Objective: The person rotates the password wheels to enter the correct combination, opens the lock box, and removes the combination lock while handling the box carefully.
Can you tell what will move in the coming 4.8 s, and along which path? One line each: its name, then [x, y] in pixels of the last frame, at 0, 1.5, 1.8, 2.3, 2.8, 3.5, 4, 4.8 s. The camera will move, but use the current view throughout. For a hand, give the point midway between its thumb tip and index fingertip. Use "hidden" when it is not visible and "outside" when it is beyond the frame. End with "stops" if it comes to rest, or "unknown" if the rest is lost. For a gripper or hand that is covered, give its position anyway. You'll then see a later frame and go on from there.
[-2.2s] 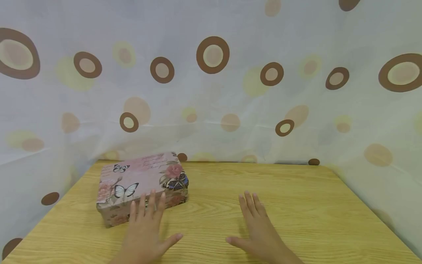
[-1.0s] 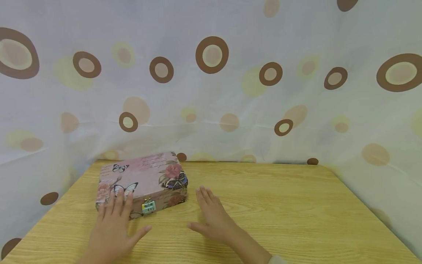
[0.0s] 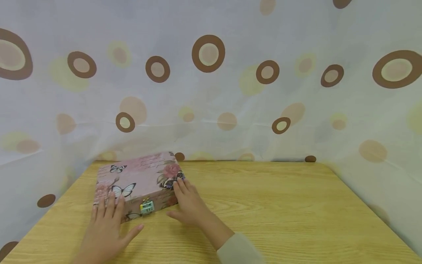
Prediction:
pink butterfly-patterned tin box: [139, 184] [141, 184] [144, 185] [149, 185] [154, 185] [162, 185] [170, 186] [180, 187]
small light-blue combination lock: [147, 208] [149, 208] [151, 209] [156, 209] [160, 209] [167, 210] [174, 210] [183, 211]
left hand: [141, 207] [144, 208] [147, 208] [150, 209] [154, 208] [162, 207] [169, 207] [177, 208]

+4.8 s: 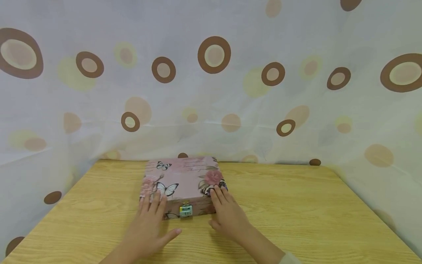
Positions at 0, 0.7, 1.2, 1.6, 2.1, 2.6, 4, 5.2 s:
pink butterfly-patterned tin box: [183, 187] [189, 187] [195, 188] [199, 189] [204, 189] [212, 190] [225, 194] [228, 197]
small light-blue combination lock: [186, 211] [191, 212] [197, 212] [200, 213] [204, 214] [212, 216] [226, 220] [229, 223]
right hand: [215, 202] [221, 204] [226, 205] [230, 206] [234, 208] [242, 210] [256, 215] [258, 216]

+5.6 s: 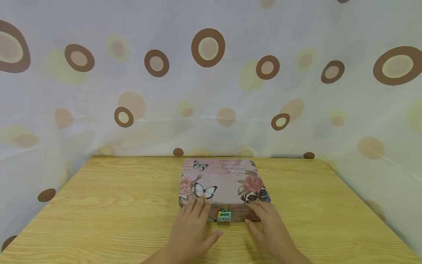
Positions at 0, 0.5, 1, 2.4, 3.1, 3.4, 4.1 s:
left hand: [221, 212] [228, 219] stops
right hand: [249, 209] [241, 216] [238, 216] [236, 215] [235, 215] [234, 215] [233, 218]

